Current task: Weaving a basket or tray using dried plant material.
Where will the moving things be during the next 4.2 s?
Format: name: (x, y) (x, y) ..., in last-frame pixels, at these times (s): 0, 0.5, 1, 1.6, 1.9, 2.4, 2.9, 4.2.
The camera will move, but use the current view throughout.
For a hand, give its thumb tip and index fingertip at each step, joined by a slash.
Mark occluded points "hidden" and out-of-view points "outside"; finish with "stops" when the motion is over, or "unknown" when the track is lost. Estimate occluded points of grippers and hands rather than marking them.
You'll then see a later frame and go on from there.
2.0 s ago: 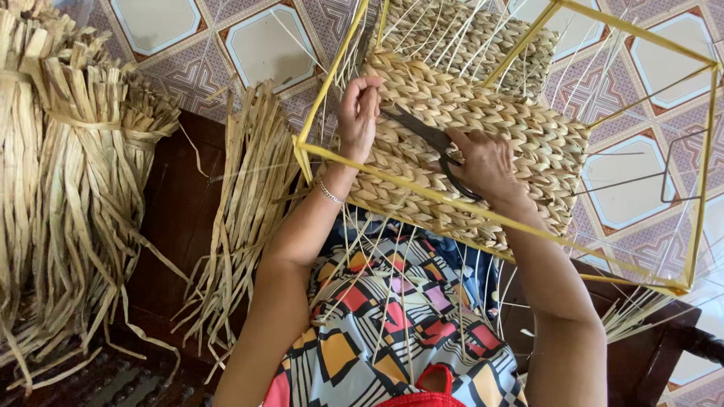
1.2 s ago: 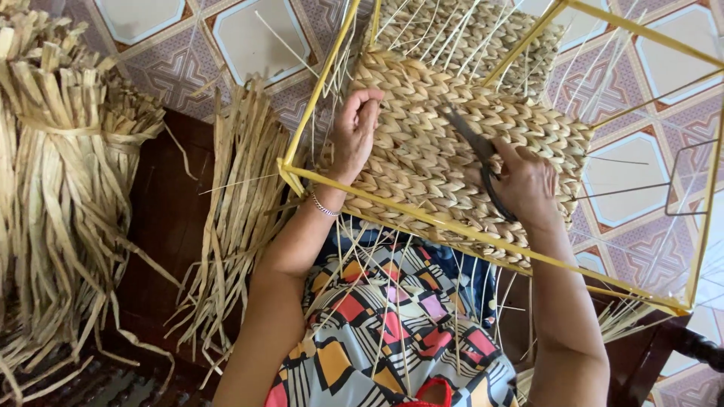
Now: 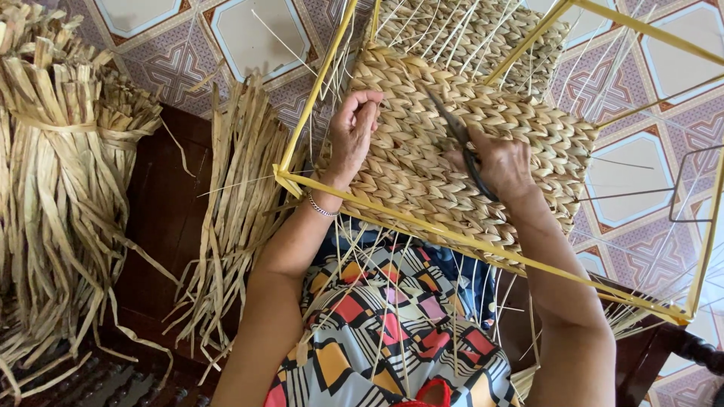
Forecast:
black metal scissors: (462, 135) (446, 118) (444, 125) (435, 118) (442, 123) (426, 168) (412, 172) (560, 222)
yellow wire basket frame with woven panel: (464, 156) (464, 158) (463, 154) (461, 157) (456, 159) (450, 151) (450, 150) (470, 157)
left hand: (373, 103)/(380, 100) (375, 107)/(382, 103) (362, 107)/(369, 101) (353, 127)/(359, 122) (335, 135)/(346, 132) (348, 150)/(344, 143) (354, 144)/(349, 149) (528, 158)/(523, 157)
right hand: (448, 151)/(465, 138) (435, 145)/(459, 117) (432, 145)/(455, 128) (423, 138)/(447, 114) (428, 139)/(449, 131) (431, 197)/(433, 156) (428, 193)/(415, 156) (541, 233)/(559, 236)

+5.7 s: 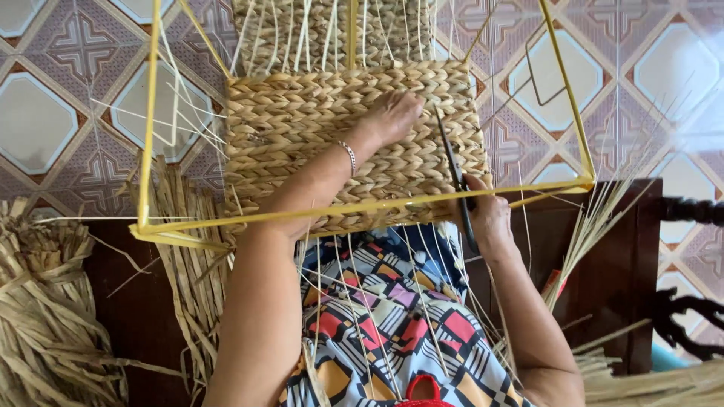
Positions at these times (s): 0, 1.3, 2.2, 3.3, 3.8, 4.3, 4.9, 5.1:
black metal scissors: (460, 183) (371, 128) (375, 123) (389, 148) (472, 179) (464, 202) (457, 189) (447, 184)
left hand: (400, 111)/(403, 120) (339, 72)/(335, 81) (293, 61)/(293, 63) (296, 74)/(294, 78) (404, 122)/(401, 125) (430, 128)/(426, 128) stops
right hand: (451, 196)/(465, 175) (366, 147)/(386, 125) (366, 144)/(390, 126) (388, 168)/(398, 151) (476, 188)/(465, 207) (446, 228)/(479, 204) (450, 219)/(475, 185) (443, 212)/(466, 182)

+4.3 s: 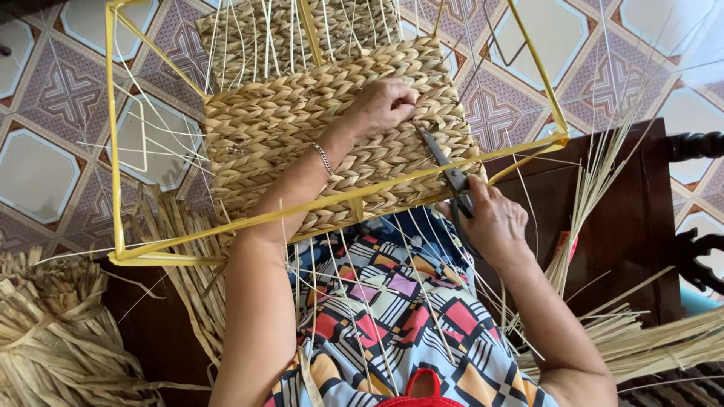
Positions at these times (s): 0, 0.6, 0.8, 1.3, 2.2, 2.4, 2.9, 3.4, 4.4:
black metal scissors: (455, 179) (446, 167) (437, 162) (472, 187) (462, 177) (455, 173) (491, 194) (484, 202) (439, 190)
left hand: (413, 109)/(409, 110) (411, 108)/(412, 106) (410, 110)/(412, 108) (420, 103)/(430, 95) (430, 118)/(426, 117) (428, 115)/(423, 117) (421, 149)/(411, 145) (417, 145)/(419, 142) (398, 124)/(399, 122)
right hand: (439, 207)/(471, 178) (444, 198)/(464, 159) (437, 191)/(457, 158) (466, 203)/(478, 186) (457, 210)/(480, 173) (456, 202)/(474, 169) (478, 223)/(503, 194) (470, 234)/(497, 199) (429, 221)/(451, 177)

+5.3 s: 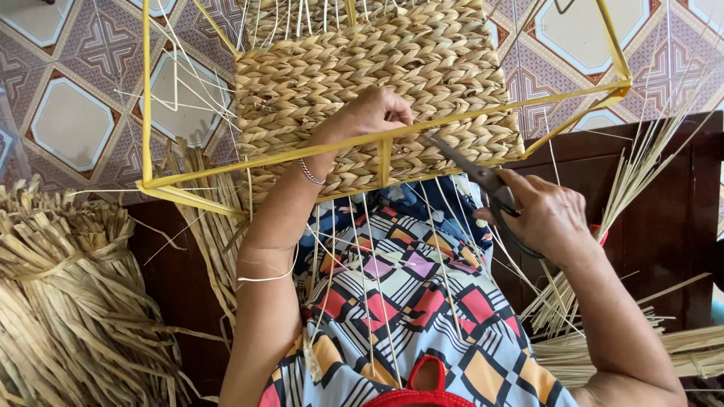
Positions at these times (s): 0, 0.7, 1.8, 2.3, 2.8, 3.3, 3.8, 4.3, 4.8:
black metal scissors: (486, 180) (463, 174) (489, 197) (491, 192) (453, 164) (403, 150) (404, 151) (428, 132) (436, 128)
left hand: (408, 132)/(407, 129) (407, 113)/(402, 116) (434, 161)/(436, 153) (392, 89)/(388, 92) (291, 37)/(297, 33) (291, 105)/(289, 113) (295, 115)/(296, 123) (302, 121)/(300, 127) (352, 63)/(355, 69)
right hand: (477, 218)/(502, 170) (455, 204)/(474, 162) (494, 229)/(500, 181) (489, 224)/(504, 181) (450, 202)/(466, 156) (415, 179)/(418, 139) (412, 180)/(422, 145) (430, 151)/(434, 114) (429, 150)/(440, 115)

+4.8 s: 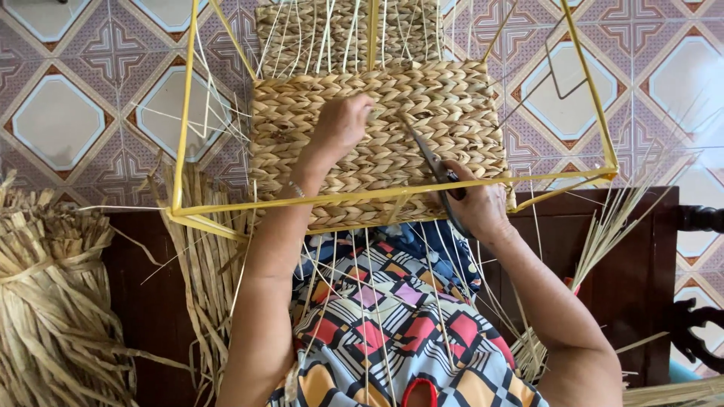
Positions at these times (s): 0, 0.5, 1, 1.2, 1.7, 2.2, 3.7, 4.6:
black metal scissors: (442, 173) (490, 154) (461, 141) (455, 137) (450, 135) (445, 141) (598, 237) (544, 229)
yellow wire basket frame with woven panel: (378, 145) (378, 145) (378, 145) (378, 145) (378, 145) (378, 145) (368, 132) (361, 92)
left hand: (370, 105)/(371, 110) (439, 87)/(433, 96) (426, 81)/(422, 85) (426, 83)/(422, 87) (405, 61)/(402, 68) (342, 37)/(331, 20) (376, 74)/(375, 88) outside/(364, 19)
right hand: (434, 192)/(447, 161) (485, 158)/(478, 170) (450, 169)/(474, 145) (450, 162)/(470, 143) (441, 154)/(461, 146) (439, 164)/(461, 147) (581, 229)/(596, 231) (530, 242)/(557, 232)

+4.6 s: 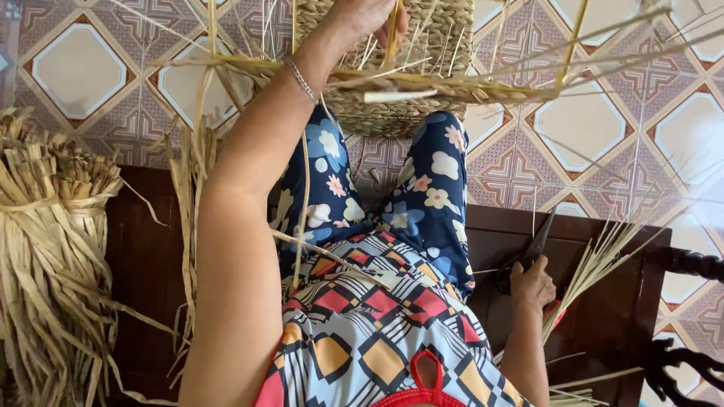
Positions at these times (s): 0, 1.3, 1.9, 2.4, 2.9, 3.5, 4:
yellow wire basket frame with woven panel: (387, 88) (379, 120) (407, 110) (396, 110) (409, 117) (395, 133) (395, 133)
left hand: outside/(404, 19) (391, 35)/(397, 47) (299, 2)/outside (251, 116)/(228, 89) (280, 88)/(291, 104) (341, 158)/(322, 94) (366, 73)/(360, 57)
right hand: (517, 265)/(543, 259) (542, 125)/(526, 106) (551, 109)/(536, 94) (578, 80)/(570, 72) (585, 82)/(566, 73) (440, 123)/(459, 98) (380, 90)/(412, 39)

